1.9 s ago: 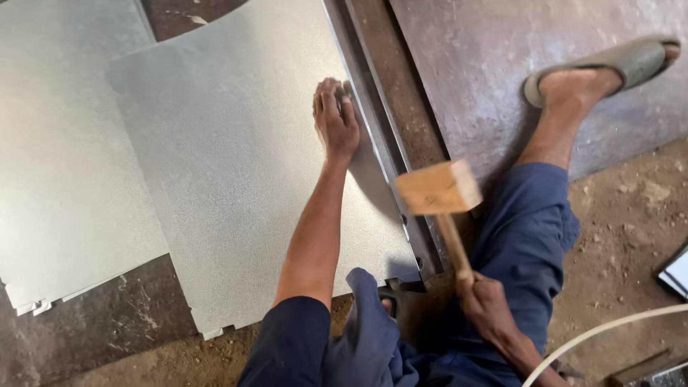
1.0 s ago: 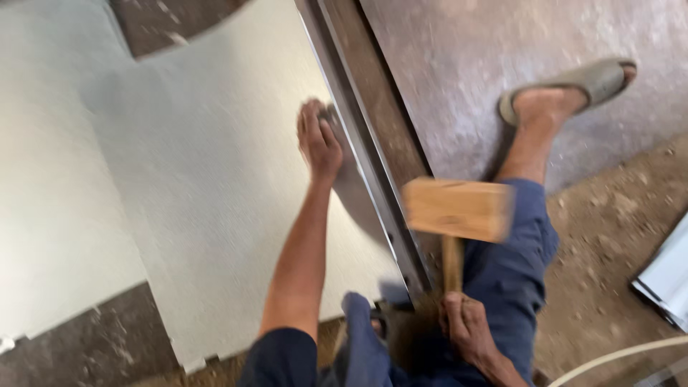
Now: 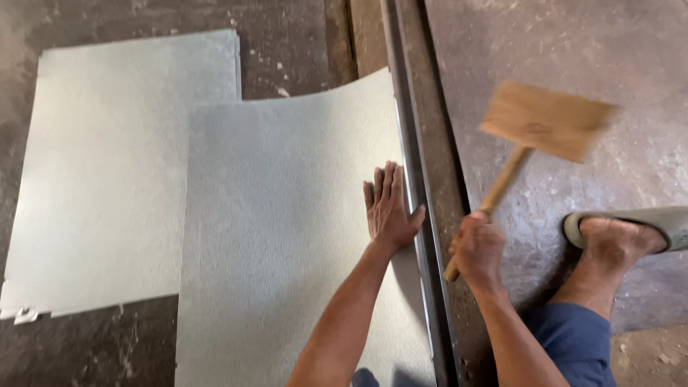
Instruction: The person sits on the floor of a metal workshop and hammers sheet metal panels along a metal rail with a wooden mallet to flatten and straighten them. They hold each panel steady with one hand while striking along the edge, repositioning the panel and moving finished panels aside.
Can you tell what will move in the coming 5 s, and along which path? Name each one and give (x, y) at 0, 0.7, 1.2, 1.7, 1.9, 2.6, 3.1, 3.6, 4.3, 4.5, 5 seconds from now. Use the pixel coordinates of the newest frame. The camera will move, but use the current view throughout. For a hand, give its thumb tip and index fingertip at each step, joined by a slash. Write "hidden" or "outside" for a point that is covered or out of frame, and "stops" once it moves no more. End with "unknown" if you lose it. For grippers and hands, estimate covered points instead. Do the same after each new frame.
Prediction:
wooden mallet: (530, 143) (468, 107) (468, 114) (499, 131) (462, 157) (457, 185) (467, 219) (471, 257) (479, 317) (567, 317) (562, 340)
notched galvanized metal sheet: (296, 236) (293, 224) (293, 222) (295, 226) (296, 226) (296, 228) (296, 227) (302, 224) (307, 238) (309, 239) (307, 247)
left hand: (422, 208)/(395, 165) (412, 213)/(392, 163) (413, 213)/(392, 163) (415, 214)/(394, 164) (414, 215)/(394, 165) (400, 196)/(394, 171) (402, 199)/(398, 174) (405, 201)/(402, 180) stops
right hand: (469, 215)/(461, 234) (459, 161)/(446, 180) (466, 163)/(456, 176) (489, 192)/(473, 208) (464, 220)/(461, 235) (481, 252)/(475, 266) (490, 280)/(482, 293) (496, 324)/(485, 343) outside (514, 381)/outside outside

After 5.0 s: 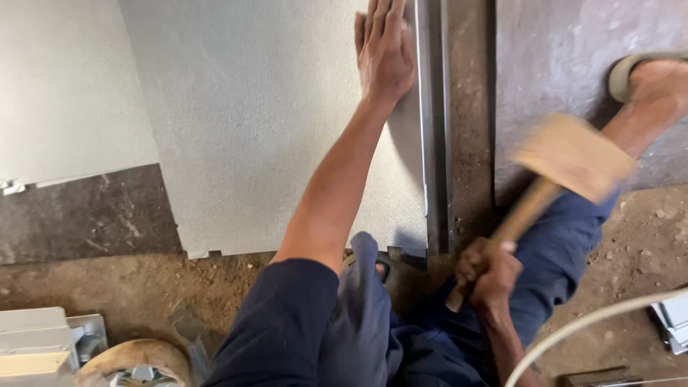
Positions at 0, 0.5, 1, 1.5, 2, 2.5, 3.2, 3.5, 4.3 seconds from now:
wooden mallet: (555, 181) (593, 187) (543, 197) (562, 184) (554, 122) (507, 80) (643, 44) outside outside
notched galvanized metal sheet: (279, 91) (279, 81) (278, 88) (276, 79) (271, 56) (269, 40) (281, 97) (279, 95) (273, 80)
left hand: (402, 23)/outside (425, 80)/(435, 37) (426, 63)/(435, 25) (407, 31)/outside (406, 33)/outside (408, 47)/(409, 7) (412, 38)/(409, 4) (413, 29)/outside (414, 23)/outside
right hand: (505, 242)/(476, 262) (513, 253)/(502, 254) (517, 262)/(491, 281) (529, 241)/(501, 260) (521, 190)/(495, 201) (499, 159)/(483, 178) (578, 109)/(540, 128) (539, 69)/(512, 92) outside

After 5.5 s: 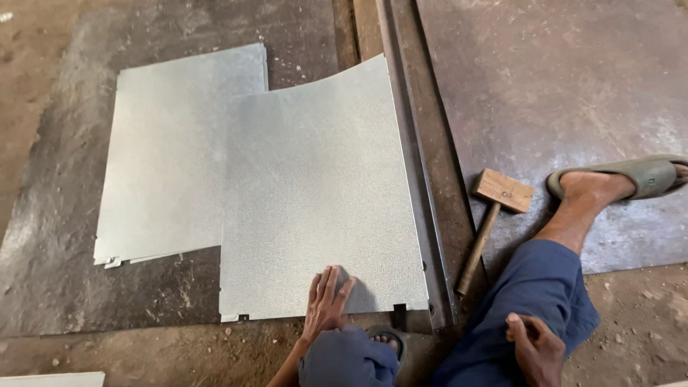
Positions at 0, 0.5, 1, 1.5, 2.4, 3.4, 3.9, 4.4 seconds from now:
wooden mallet: (497, 204) (497, 204) (497, 204) (497, 204) (497, 204) (497, 204) (497, 213) (455, 286)
notched galvanized metal sheet: (317, 193) (273, 106) (281, 101) outside (379, 176) (316, 177) (325, 178) (317, 185)
left hand: (350, 303)/(356, 279) (218, 164)/(213, 164) outside outside (286, 233)/(288, 246) (404, 218)/(415, 190) (404, 224)/(411, 199) (404, 226)/(413, 199)
right hand: (515, 318)/(515, 321) (485, 281)/(487, 268) (544, 126)/(561, 127) outside (501, 217)/(512, 230) (433, 233)/(442, 247) (484, 248)/(481, 265) (469, 342)/(466, 348)

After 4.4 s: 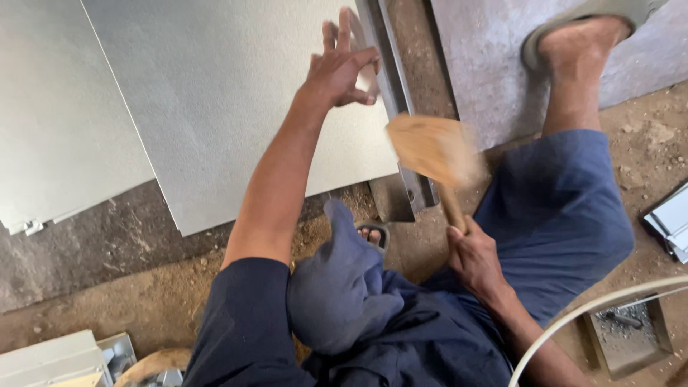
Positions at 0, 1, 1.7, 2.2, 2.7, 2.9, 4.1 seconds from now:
wooden mallet: (439, 170) (542, 146) (445, 157) (442, 154) (429, 121) (424, 88) outside
notched galvanized metal sheet: (242, 70) (244, 66) (239, 74) (239, 73) (241, 91) (243, 91) (243, 84)
left hand: (368, 104)/(374, 64) (368, 105)/(377, 55) (368, 103)/(375, 58) (367, 102)/(373, 65) (392, 65)/(364, 25) (372, 22)/outside (361, 39)/(343, 12)
right hand: (456, 226)/(453, 230) (481, 216)/(465, 230) (469, 211)/(463, 231) (475, 206)/(470, 232) (444, 170)/(446, 196) (435, 139)/(435, 168) outside

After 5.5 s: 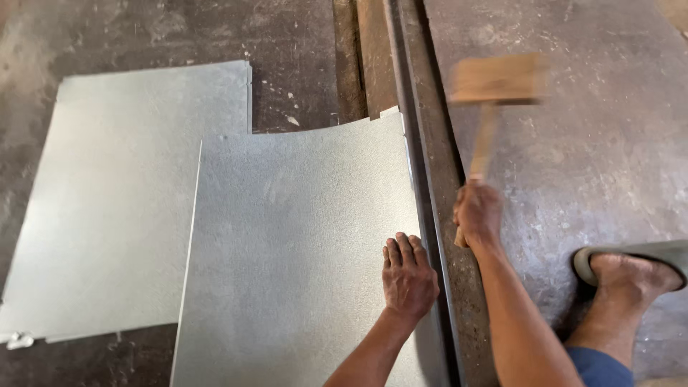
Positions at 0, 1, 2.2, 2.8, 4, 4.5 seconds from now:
wooden mallet: (491, 102) (443, 131) (454, 261) (495, 320) outside (538, 342)
left hand: (420, 260)/(410, 235) (421, 259)/(408, 235) (410, 323)/(401, 243) (408, 321)/(399, 242) (396, 303)/(397, 230) (404, 302)/(401, 227)
right hand: (465, 182)/(454, 195) (449, 186)/(444, 201) (471, 344)/(471, 349) outside outside outside

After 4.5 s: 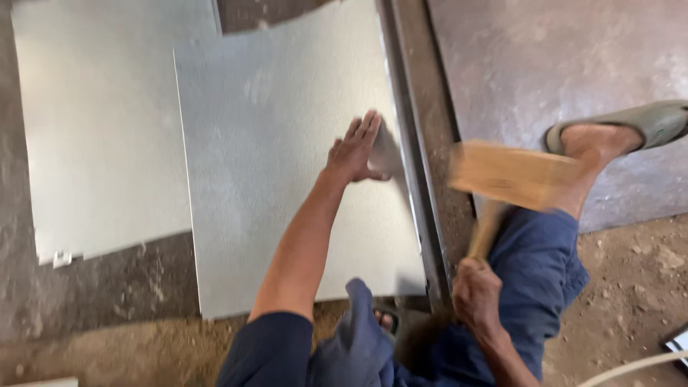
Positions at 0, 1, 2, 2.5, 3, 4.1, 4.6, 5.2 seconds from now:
wooden mallet: (503, 196) (506, 48) (429, 36) (428, 28) (437, 58) (533, 105) (539, 123) (511, 177)
notched galvanized metal sheet: (296, 167) (294, 161) (289, 154) (289, 151) (293, 153) (290, 152) (287, 150) (291, 168)
left hand: (387, 184)/(379, 115) (413, 160)/(385, 101) (412, 158)/(382, 100) (412, 157)/(382, 101) (412, 157)/(381, 101) (411, 164)/(389, 104) (398, 174)/(389, 109) (400, 170)/(388, 107)
right hand: (473, 261)/(463, 283) (471, 123)/(454, 145) (439, 88)/(434, 97) (433, 77)/(431, 93) (440, 113)/(437, 130) (499, 171)/(475, 185) (505, 189)/(484, 201) (490, 239)/(479, 250)

